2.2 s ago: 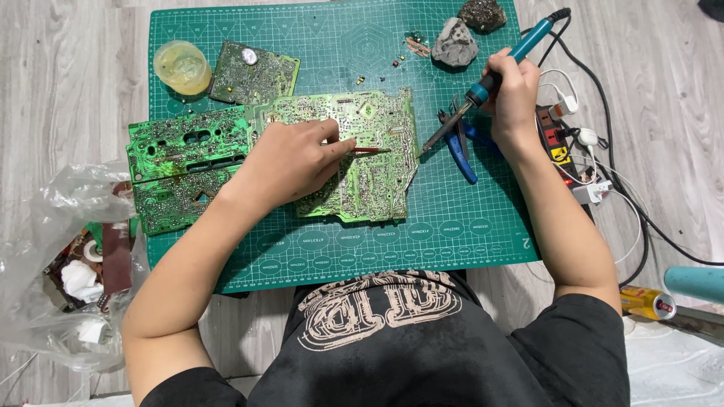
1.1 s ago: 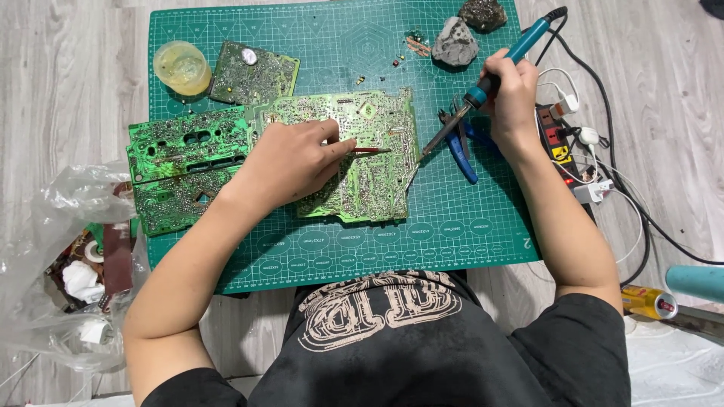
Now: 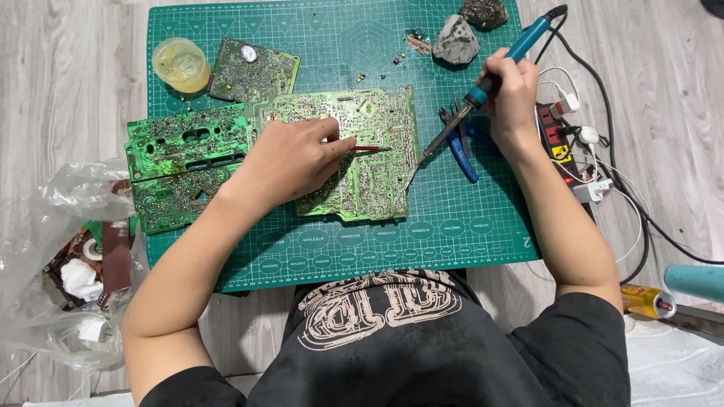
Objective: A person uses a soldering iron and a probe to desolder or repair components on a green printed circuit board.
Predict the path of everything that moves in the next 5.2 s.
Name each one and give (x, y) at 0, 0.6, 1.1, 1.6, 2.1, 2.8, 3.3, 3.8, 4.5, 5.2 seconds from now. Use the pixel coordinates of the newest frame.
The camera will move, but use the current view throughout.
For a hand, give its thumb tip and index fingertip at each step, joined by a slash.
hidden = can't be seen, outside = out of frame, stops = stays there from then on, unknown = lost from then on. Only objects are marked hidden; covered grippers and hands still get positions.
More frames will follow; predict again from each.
red probe screwdriver: (356, 148) (356, 148) (356, 148) (355, 148) (354, 148) (354, 148) (344, 125) (321, 110) (293, 86) (269, 71)
left hand: (338, 155)/(347, 137) (335, 154)/(346, 136) (336, 154)/(347, 136) (334, 155)/(347, 136) (335, 154)/(346, 136) (335, 155)/(346, 136) (319, 128)/(341, 100) (307, 117)/(306, 101) (274, 99)/(285, 63) (267, 96)/(274, 80)

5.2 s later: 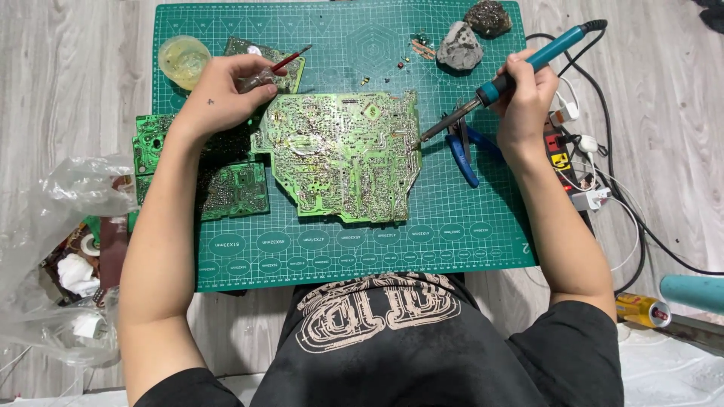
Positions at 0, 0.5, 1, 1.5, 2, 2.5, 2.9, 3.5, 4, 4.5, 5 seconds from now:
red probe screwdriver: (275, 68) (251, 43) (259, 34) (358, 143) stops
large light green circuit board: (344, 155) (338, 135) (344, 139) stops
left hand: (272, 92)/(280, 77) (259, 75)/(257, 57) (247, 64)/(252, 39) (343, 144)/(348, 136) (348, 149)/(348, 145) stops

